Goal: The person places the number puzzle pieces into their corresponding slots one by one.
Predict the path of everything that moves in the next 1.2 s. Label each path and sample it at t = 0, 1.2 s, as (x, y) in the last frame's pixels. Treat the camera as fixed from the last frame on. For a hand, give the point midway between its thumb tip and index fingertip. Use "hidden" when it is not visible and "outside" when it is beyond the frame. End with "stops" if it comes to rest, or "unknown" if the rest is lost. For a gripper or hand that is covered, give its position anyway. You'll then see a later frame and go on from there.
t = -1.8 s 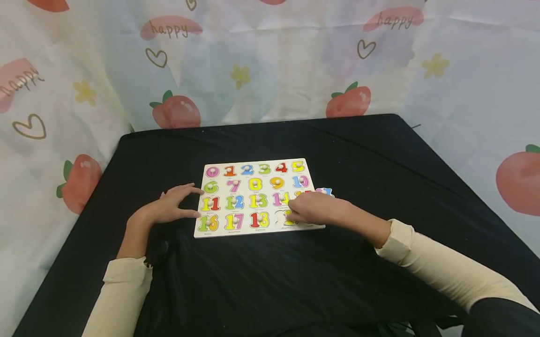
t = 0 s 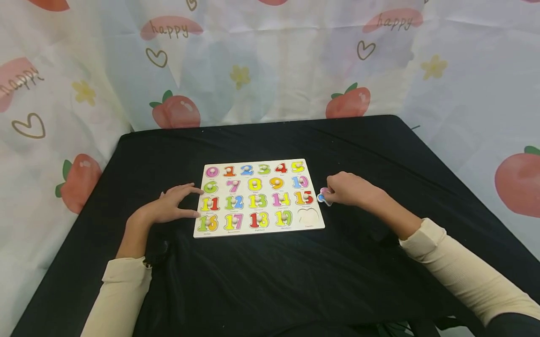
blue and pink number 20 puzzle piece: (325, 196) (309, 217)
right hand: (336, 197) (317, 216)

